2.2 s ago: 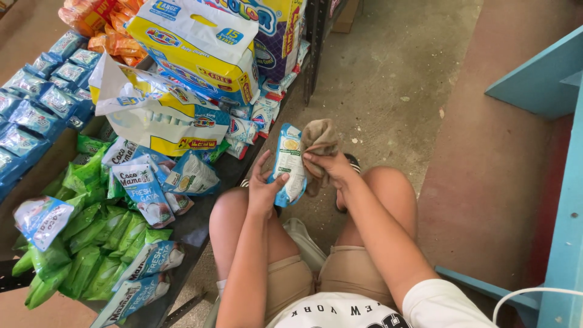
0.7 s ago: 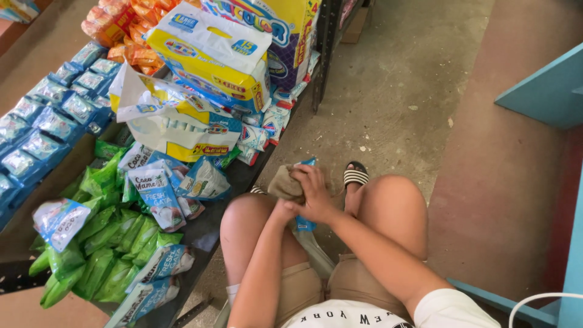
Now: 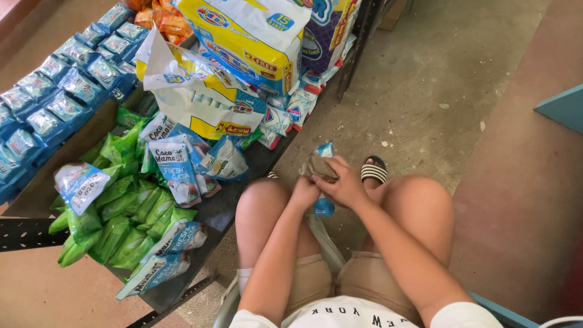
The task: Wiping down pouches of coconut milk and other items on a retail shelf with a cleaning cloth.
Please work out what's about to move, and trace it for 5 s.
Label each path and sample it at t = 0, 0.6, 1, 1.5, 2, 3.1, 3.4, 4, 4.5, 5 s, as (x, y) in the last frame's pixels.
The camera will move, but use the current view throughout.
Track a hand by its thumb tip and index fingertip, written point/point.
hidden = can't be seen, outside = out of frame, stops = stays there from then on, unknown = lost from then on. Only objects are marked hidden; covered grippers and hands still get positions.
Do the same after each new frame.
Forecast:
blue and white coconut milk pouch: (324, 180) (327, 180) (325, 170) (321, 167) (325, 171) (329, 184) (333, 180) (336, 188) (332, 188) (329, 188)
brown cleaning cloth: (320, 169) (344, 153) (344, 154) (327, 162) (326, 165) (338, 156) (350, 153) (335, 146) (315, 159) (312, 162)
left hand: (321, 177)/(325, 185) (331, 181)/(329, 166) (327, 170)/(321, 142) (324, 171)/(317, 139) (329, 175)/(321, 144) (336, 180)/(330, 160) (338, 180)/(333, 162) (339, 170)/(341, 172) (328, 157)/(312, 165) (292, 142)/(303, 151)
right hand: (314, 182)/(322, 161) (336, 153)/(349, 147) (330, 154)/(345, 146) (322, 172)/(330, 155) (323, 175)/(328, 154) (332, 169)/(340, 153) (337, 151)/(357, 142) (328, 155)/(339, 137) (323, 167)/(314, 158) (315, 167)/(315, 161)

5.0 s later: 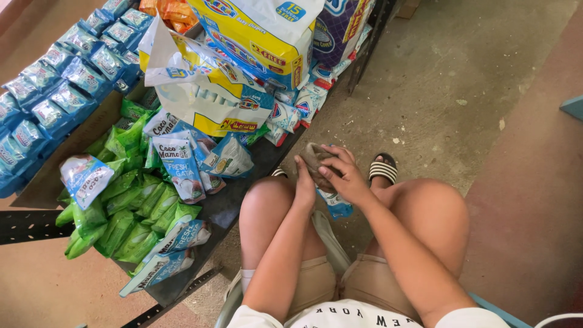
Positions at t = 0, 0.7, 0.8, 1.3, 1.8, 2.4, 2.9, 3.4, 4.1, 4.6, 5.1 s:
blue and white coconut milk pouch: (333, 192) (324, 171) (324, 176) (319, 164) (308, 155) (332, 136) (297, 149) (292, 152) (315, 146) (287, 148) (317, 148)
brown cleaning cloth: (317, 164) (323, 165) (338, 163) (341, 172) (340, 168) (360, 163) (318, 168) (329, 166) (324, 162) (325, 167) (325, 169)
left hand: (296, 144)/(308, 151) (297, 148)/(308, 156) (302, 148)/(313, 158) (289, 153)/(309, 148) (270, 146)/(290, 133) (307, 153)/(313, 153) (308, 165)/(310, 173) (293, 149)/(303, 153) (305, 148)/(325, 151) (273, 150)/(296, 141) (306, 137)/(319, 147)
right hand: (320, 170)/(319, 163) (322, 169)/(333, 152) (335, 157)/(346, 146) (337, 149)/(352, 153) (329, 170)/(338, 155) (355, 131)/(372, 146) (316, 180)/(328, 158) (325, 167)/(343, 156) (317, 173)/(334, 148) (319, 178)/(340, 153) (321, 178)/(339, 152)

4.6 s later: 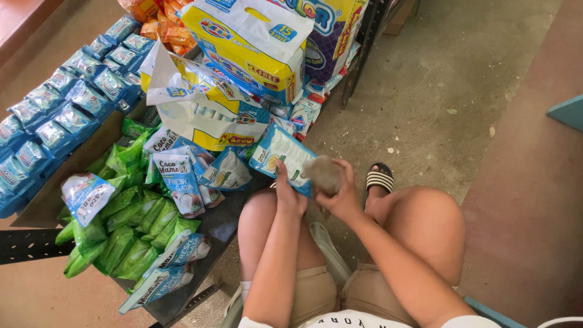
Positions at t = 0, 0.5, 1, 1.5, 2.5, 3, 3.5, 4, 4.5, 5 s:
blue and white coconut milk pouch: (285, 159) (314, 158) (329, 178) (320, 176) (325, 189) (333, 192) (330, 194) (332, 195) (327, 179) (362, 157)
brown cleaning cloth: (322, 177) (323, 179) (349, 158) (316, 168) (326, 157) (340, 152) (335, 166) (347, 152) (348, 154) (394, 144)
left hand: (272, 162)/(294, 153) (303, 148)/(316, 158) (319, 160)/(330, 168) (305, 162)/(330, 165) (301, 164)/(325, 172) (318, 167)/(337, 175) (324, 166)/(334, 181) (325, 172)/(336, 186) (314, 166)/(307, 163) (291, 162)/(309, 187)
right hand: (317, 188)/(337, 162) (320, 187)/(336, 161) (336, 161)/(344, 161) (316, 184)/(326, 161) (330, 165)/(337, 152) (330, 162)/(344, 152) (326, 172)/(341, 160) (339, 156)/(353, 149) (332, 163)/(334, 166) (365, 143)/(371, 145)

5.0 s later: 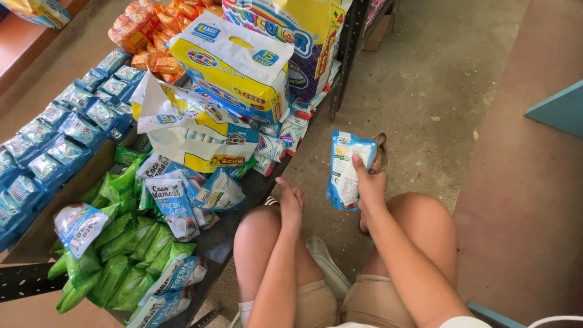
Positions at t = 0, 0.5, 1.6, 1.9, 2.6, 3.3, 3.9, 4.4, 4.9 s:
blue and white coconut milk pouch: (348, 170) (330, 175) (314, 191) (321, 190) (341, 185) (320, 190) (323, 202) (311, 201) (318, 207)
brown cleaning cloth: (377, 156) (351, 166) (316, 186) (311, 185) (330, 165) (314, 182) (326, 174) (309, 179) (322, 178)
left hand: (281, 179)/(300, 203) (320, 189)/(310, 164) (299, 180)/(309, 195) (318, 206)/(308, 181) (312, 190)/(294, 168) (292, 167)/(300, 174) (315, 185)/(323, 180) (299, 184)/(309, 183) (311, 190)/(317, 187)
right hand: (350, 157)/(356, 158) (329, 178)/(343, 166) (310, 217)/(319, 169) (320, 207)/(316, 182) (334, 189)/(339, 152) (320, 201)/(317, 163) (322, 180)/(320, 174) (303, 193)/(326, 164) (311, 183)/(327, 155)

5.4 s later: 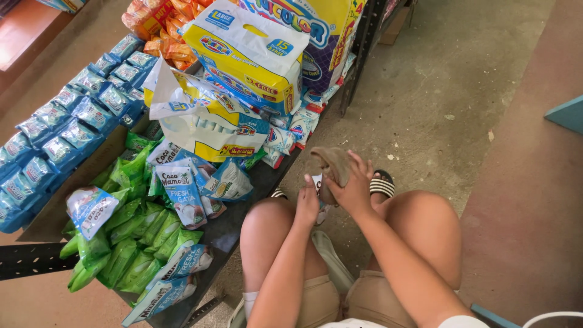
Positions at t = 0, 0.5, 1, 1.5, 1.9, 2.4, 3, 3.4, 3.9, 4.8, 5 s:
blue and white coconut milk pouch: (318, 197) (316, 200) (318, 201) (316, 204) (318, 200) (346, 209) (339, 201) (301, 172) stops
brown cleaning cloth: (333, 170) (320, 175) (323, 179) (316, 181) (320, 174) (348, 170) (347, 159) (310, 180) (309, 183) (329, 185) (335, 186)
left hand: (309, 177)/(324, 192) (301, 173)/(305, 181) (313, 183)/(319, 189) (301, 169)/(311, 172) (296, 168)/(313, 180) (312, 174)/(347, 176) (321, 174)/(342, 179) (289, 176)/(301, 166) (286, 170)/(307, 169) (280, 175)/(301, 169) (272, 178)/(292, 167)
right hand: (324, 182)/(335, 159) (314, 195)/(324, 171) (318, 194)/(325, 170) (312, 199)/(321, 166) (318, 184)/(332, 157) (336, 169)/(350, 165) (341, 160)/(353, 155) (313, 203)/(317, 167) (303, 198)/(319, 168) (321, 174)/(331, 178) (327, 164)/(340, 173)

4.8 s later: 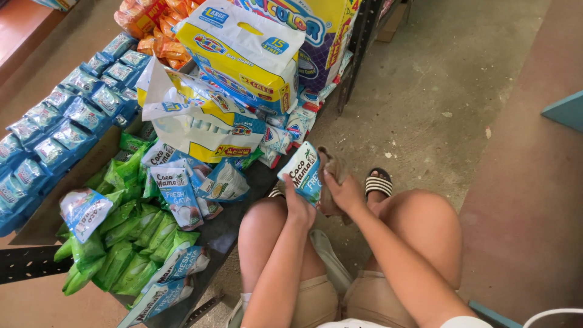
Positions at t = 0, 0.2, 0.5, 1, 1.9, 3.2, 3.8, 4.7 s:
blue and white coconut milk pouch: (303, 175) (304, 175) (289, 175) (309, 172) (293, 174) (288, 178) (284, 179) (298, 171)
brown cleaning cloth: (330, 184) (336, 185) (330, 187) (341, 179) (341, 166) (335, 179) (334, 185) (316, 178)
left hand: (280, 175)/(302, 168) (272, 178)/(292, 166) (258, 181)/(275, 163) (330, 184)/(325, 177) (314, 172)/(307, 167) (297, 173)/(296, 170) (292, 170)/(295, 166) (316, 169)/(312, 172)
right hand: (321, 173)/(332, 177) (328, 163)/(341, 173) (327, 168)/(328, 183) (327, 168)/(337, 176) (330, 179)/(341, 163) (321, 185)/(330, 168) (323, 186)/(334, 170) (320, 205)/(321, 169)

